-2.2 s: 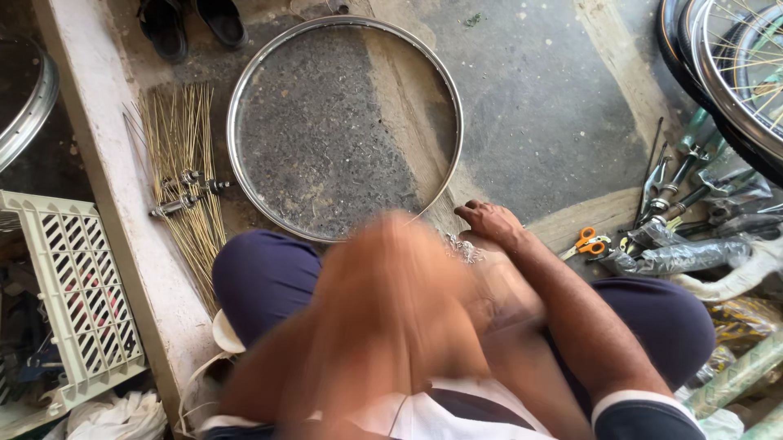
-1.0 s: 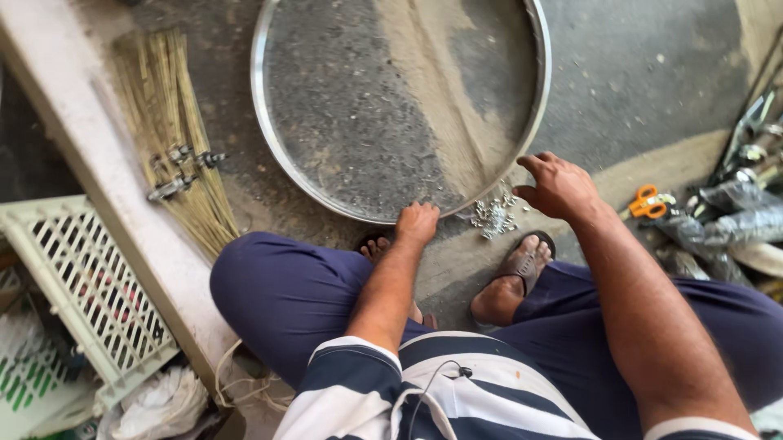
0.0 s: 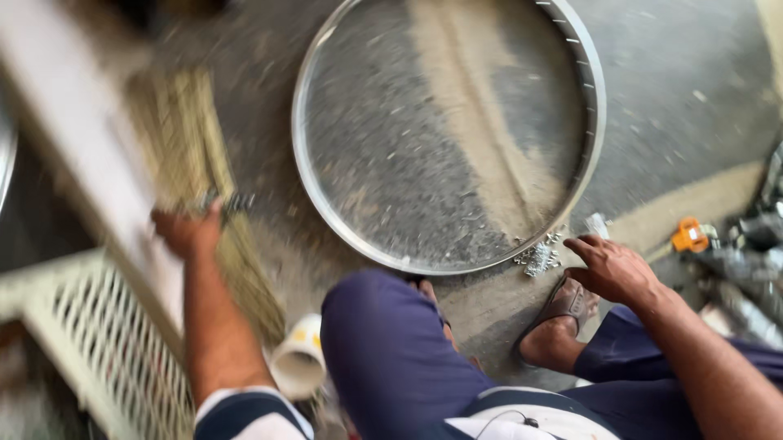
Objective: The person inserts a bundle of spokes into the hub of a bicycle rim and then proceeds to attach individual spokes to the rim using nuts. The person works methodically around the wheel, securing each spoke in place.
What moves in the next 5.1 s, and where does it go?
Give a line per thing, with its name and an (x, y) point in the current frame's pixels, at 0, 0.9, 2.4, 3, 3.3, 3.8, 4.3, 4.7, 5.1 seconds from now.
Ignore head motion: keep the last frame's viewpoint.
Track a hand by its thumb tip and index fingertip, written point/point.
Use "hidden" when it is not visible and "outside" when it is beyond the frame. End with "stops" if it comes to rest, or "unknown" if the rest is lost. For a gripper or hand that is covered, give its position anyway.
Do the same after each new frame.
metal hub with brass-coloured spokes: (181, 215) (195, 279) hidden outside hidden hidden hidden hidden hidden
left hand: (221, 201)/(149, 210) (202, 251)/(145, 240) unknown
right hand: (567, 275)/(568, 242) (585, 330)/(590, 292) unknown

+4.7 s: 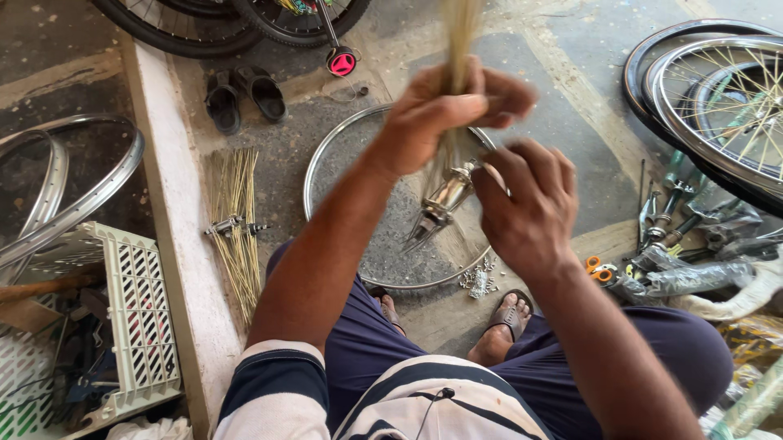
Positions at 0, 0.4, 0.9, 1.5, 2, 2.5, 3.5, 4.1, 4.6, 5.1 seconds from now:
metal hub with brass-coloured spokes: (445, 199) (455, 190) (458, 174) (458, 191) (438, 210) (405, 199) (417, 225) (413, 226) (406, 230) (416, 223)
left hand: (467, 96)/(460, 102) (489, 69)/(487, 78) (478, 60)/(475, 76) (498, 62)/(491, 11) (473, 56)/(468, 77) (383, 86)/(388, 98) (436, 284)/(404, 261) (416, 285)/(412, 274) (415, 280)/(409, 281) (412, 275)/(409, 269)
right hand: (484, 176)/(477, 171) (490, 171)/(500, 170) (465, 186)/(471, 181) (495, 129)/(494, 120) (483, 167)/(428, 174) (413, 307)/(408, 301) (413, 315)/(414, 316) (429, 246)/(431, 250) (414, 247)/(415, 252) (438, 233)/(441, 225)

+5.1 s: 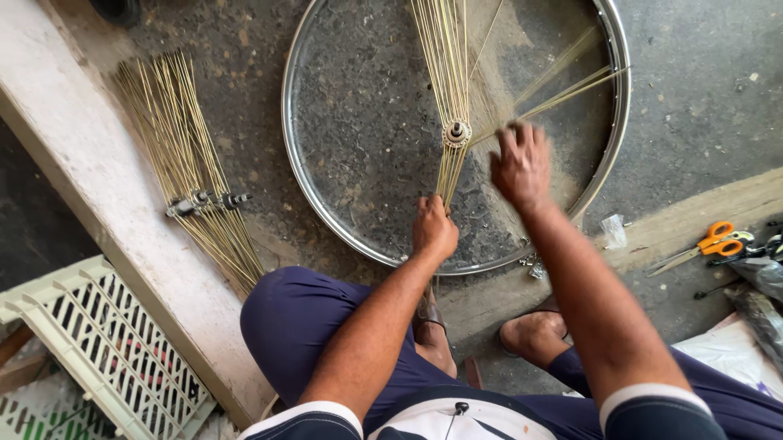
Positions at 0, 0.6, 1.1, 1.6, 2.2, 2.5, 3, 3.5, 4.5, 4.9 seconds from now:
left hand: (444, 214)/(440, 206) (439, 207)/(437, 199) (468, 198)/(444, 199) (468, 198)/(444, 197) (463, 215)/(445, 194) (452, 201)/(445, 192) (419, 184)/(418, 173) (433, 185)/(429, 179) (442, 184)/(439, 183) (440, 185)/(437, 185)
right hand: (488, 154)/(496, 141) (476, 152)/(468, 158) (473, 146)/(471, 143) (463, 159)/(461, 148) (452, 177)/(456, 162) (452, 177)/(456, 164) (465, 196)/(466, 185) (489, 180)/(495, 165) (442, 194)/(442, 188) (442, 196)/(447, 190)

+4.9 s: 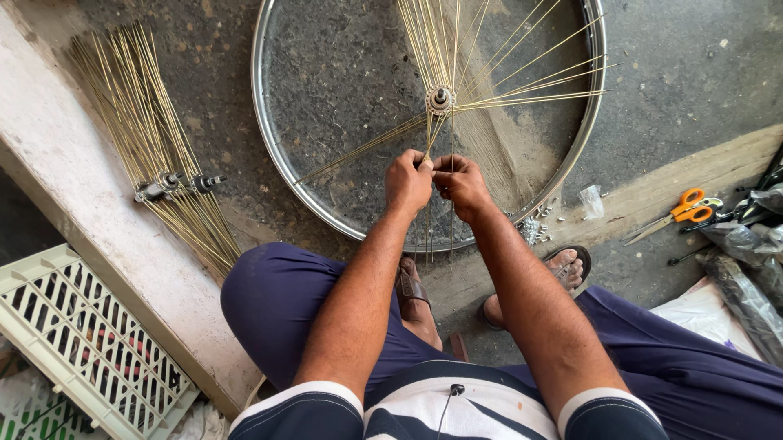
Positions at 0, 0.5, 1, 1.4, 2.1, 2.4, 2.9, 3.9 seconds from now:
left hand: (428, 162)/(424, 162) (430, 159)/(426, 160) (431, 162)/(427, 162) (428, 163)/(422, 164) (428, 159)/(422, 160) (415, 149)/(401, 131) (443, 155)/(441, 146) (422, 156)/(428, 153)
right hand: (430, 173)/(434, 167) (427, 180)/(431, 173) (429, 185)/(430, 181) (427, 191)/(426, 180) (441, 180)/(435, 182) (447, 173)/(439, 181) (453, 168)/(440, 169) (452, 139)/(455, 137)

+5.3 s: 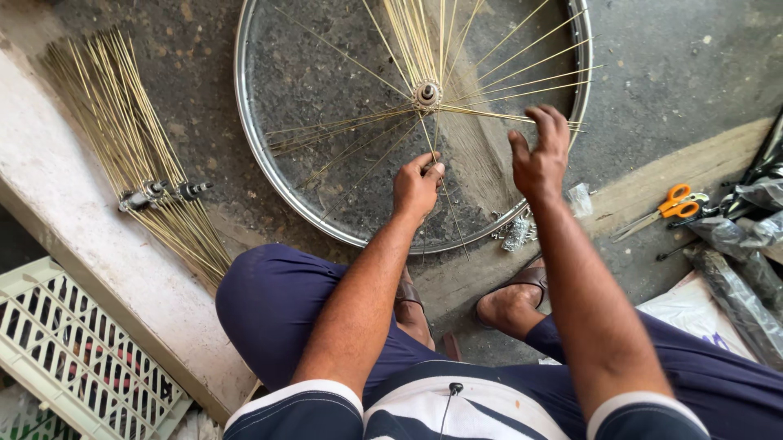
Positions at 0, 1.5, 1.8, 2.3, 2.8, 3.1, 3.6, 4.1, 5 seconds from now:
silver bicycle rim: (414, 76) (457, 118) (457, 120) (445, 113) (443, 112) (443, 109) (442, 109) (439, 106) (413, 82)
left hand: (443, 167)/(439, 156) (473, 159)/(442, 128) (474, 170)/(440, 133) (470, 170)/(440, 143) (467, 172)/(437, 144) (467, 171)/(436, 142) (463, 174)/(434, 146) (464, 175)/(436, 149) (452, 227)/(476, 179)
right hand: (515, 135)/(532, 113) (602, 175)/(600, 185) (595, 173)/(593, 182) (594, 148)/(596, 156) (592, 146)/(593, 154) (590, 146)/(591, 154) (590, 142)/(591, 151) (587, 142)/(589, 151) (585, 87)/(575, 95)

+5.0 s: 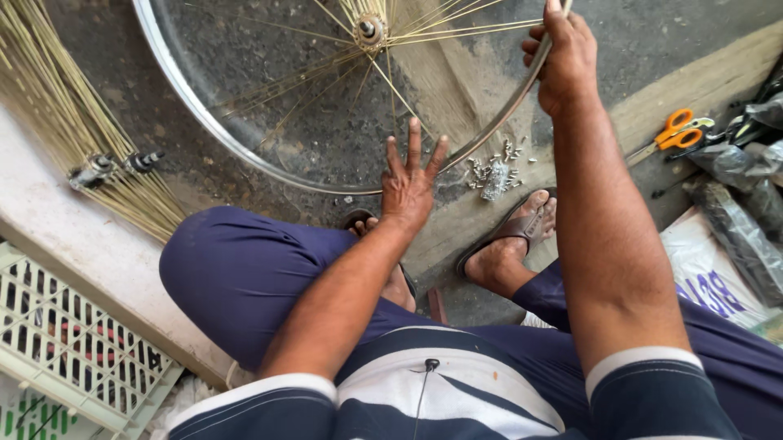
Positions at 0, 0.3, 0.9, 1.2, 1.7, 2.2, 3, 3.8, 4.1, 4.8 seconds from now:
silver bicycle rim: (352, 18) (327, 5) outside outside outside outside outside outside outside outside
metal hub with brass-coloured spokes: (369, 31) (369, 18) (356, 4) outside (372, 3) outside outside outside outside (360, 0)
small silver spoke nut: hidden hidden hidden (488, 149) (499, 145) (495, 142) (501, 137) stops
left hand: (417, 185)/(438, 131) (410, 156)/(439, 126) (425, 132)/(401, 98) (418, 114)/(429, 86) (428, 126)/(443, 92) (431, 118)/(443, 83) stops
right hand: (558, 5)/(547, 16) (482, 145)/(476, 139) (478, 141)/(481, 139) (489, 152)/(489, 145) (504, 149)/(509, 142) (498, 147)/(503, 140) (502, 139)/(506, 134) (514, 128)/(505, 125) (516, 127)/(501, 127) (504, 129)/(509, 117)

